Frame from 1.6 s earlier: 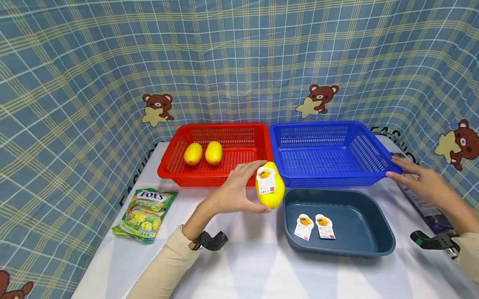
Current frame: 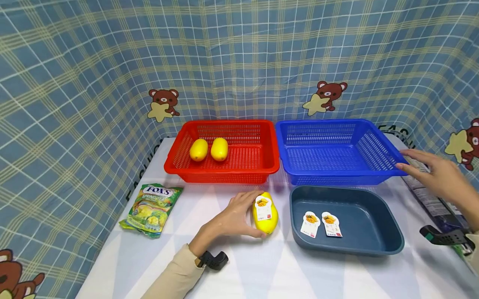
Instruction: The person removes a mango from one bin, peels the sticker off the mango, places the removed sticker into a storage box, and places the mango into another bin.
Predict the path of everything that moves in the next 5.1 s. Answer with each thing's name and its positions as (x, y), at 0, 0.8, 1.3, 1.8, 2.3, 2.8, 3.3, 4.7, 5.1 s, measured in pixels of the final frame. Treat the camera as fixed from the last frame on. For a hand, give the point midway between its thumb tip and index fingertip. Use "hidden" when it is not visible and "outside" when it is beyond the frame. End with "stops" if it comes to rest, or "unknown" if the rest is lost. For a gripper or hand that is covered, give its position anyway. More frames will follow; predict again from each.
white sticker with mango picture: (263, 208) (264, 207) (263, 207) (268, 188) (333, 194) (350, 218) (353, 219) hidden (352, 216)
right hand: (397, 159) (300, 200) (272, 219) (271, 198) (337, 195) (349, 221) (347, 220) (271, 209) (266, 210)

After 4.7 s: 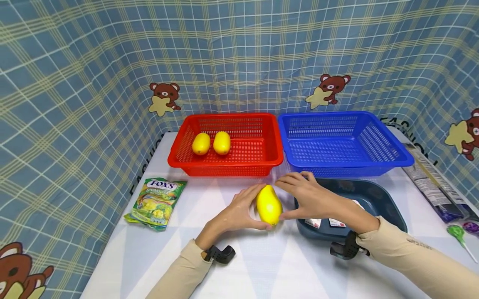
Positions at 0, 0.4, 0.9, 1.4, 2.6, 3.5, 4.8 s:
yellow mango: (269, 205) (269, 205) (268, 205) (267, 206) (267, 204) (262, 165) (237, 123)
left hand: (266, 205) (266, 205) (265, 205) (256, 195) (173, 157) stops
right hand: (275, 202) (270, 204) (267, 206) (266, 206) (267, 205) (264, 165) (236, 121)

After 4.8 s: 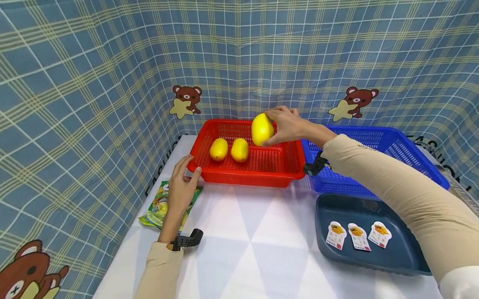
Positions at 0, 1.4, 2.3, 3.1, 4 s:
yellow mango: (262, 130) (258, 152) stops
right hand: (260, 128) (257, 150) (256, 141) (274, 146) (312, 167)

